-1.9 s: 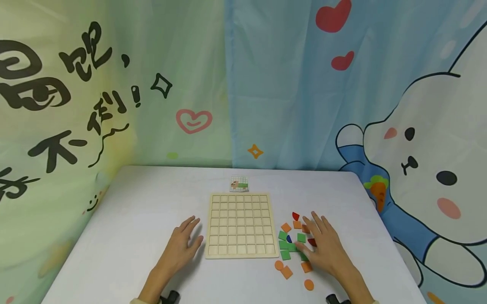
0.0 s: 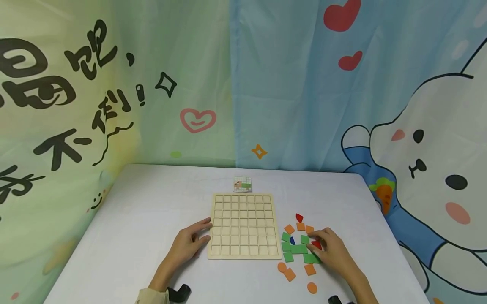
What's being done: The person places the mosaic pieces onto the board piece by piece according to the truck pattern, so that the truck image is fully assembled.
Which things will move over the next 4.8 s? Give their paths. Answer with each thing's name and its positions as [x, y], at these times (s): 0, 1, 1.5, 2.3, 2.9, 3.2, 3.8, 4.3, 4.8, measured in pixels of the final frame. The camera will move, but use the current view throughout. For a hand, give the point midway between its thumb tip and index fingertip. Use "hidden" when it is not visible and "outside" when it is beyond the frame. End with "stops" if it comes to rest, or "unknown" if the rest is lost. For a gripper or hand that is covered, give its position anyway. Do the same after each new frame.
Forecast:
green square tile: [305, 240] [306, 238] [304, 237] [293, 233] [285, 228] [281, 227] [275, 223] [271, 222] [270, 222]
right hand: [311, 239] [313, 238] [310, 235] [299, 231] [292, 227] [288, 225] [281, 221] [278, 220] [277, 220]

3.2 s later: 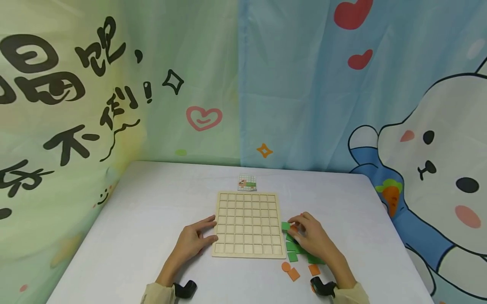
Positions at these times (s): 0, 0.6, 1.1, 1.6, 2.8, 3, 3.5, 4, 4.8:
green square tile: [286, 226] [279, 223] [276, 221] stops
right hand: [292, 225] [286, 221] [283, 219] [282, 220] [290, 219] [293, 221] [296, 234] stops

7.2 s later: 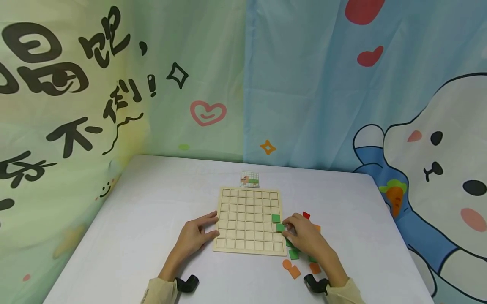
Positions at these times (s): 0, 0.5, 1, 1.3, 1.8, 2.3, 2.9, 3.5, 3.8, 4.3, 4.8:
right hand: [287, 227] [284, 227] [283, 227] [284, 227] [283, 226] [283, 225] [283, 226] [292, 228] [296, 234] [297, 240] [297, 240]

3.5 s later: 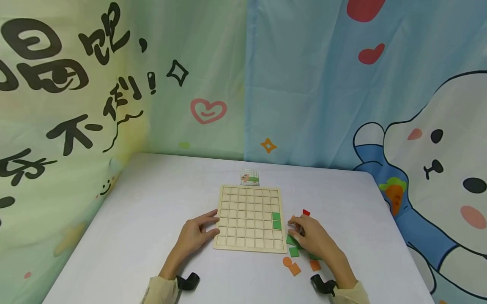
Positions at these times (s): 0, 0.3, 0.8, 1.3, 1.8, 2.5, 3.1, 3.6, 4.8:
green square tile: [291, 241] [291, 241] [291, 241] [291, 238] [291, 236] [288, 231] [279, 228] [276, 227] [269, 225]
right hand: [292, 226] [296, 232] [297, 238] [297, 238] [298, 237] [294, 231] [287, 228] [282, 227] [276, 225]

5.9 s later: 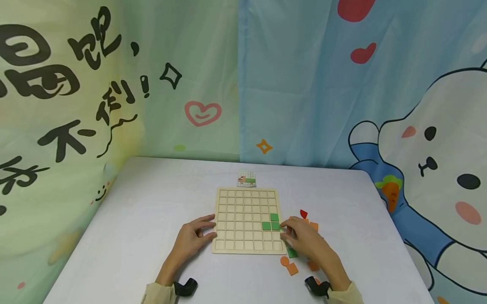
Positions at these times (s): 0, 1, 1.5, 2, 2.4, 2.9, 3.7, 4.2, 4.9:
green square tile: [292, 253] [292, 253] [292, 252] [292, 250] [290, 243] [282, 232] [270, 219] [267, 218] [265, 218]
right hand: [285, 230] [297, 250] [297, 252] [297, 249] [295, 242] [288, 231] [275, 218] [272, 216] [271, 216]

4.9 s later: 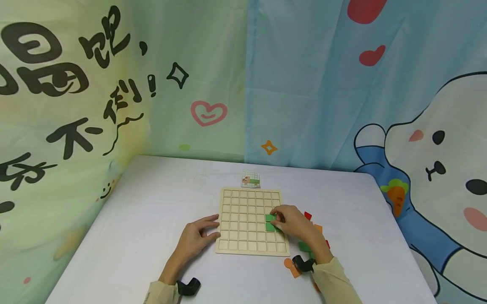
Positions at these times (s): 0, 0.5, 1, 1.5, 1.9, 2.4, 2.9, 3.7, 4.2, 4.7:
green square tile: [304, 247] [304, 247] [304, 247] [304, 247] [304, 247] [304, 247] [304, 247] [303, 246] [301, 244] [292, 236]
right hand: [275, 217] [275, 217] [275, 217] [282, 218] [301, 233] [309, 243] [308, 247] [307, 247] [306, 245] [299, 237]

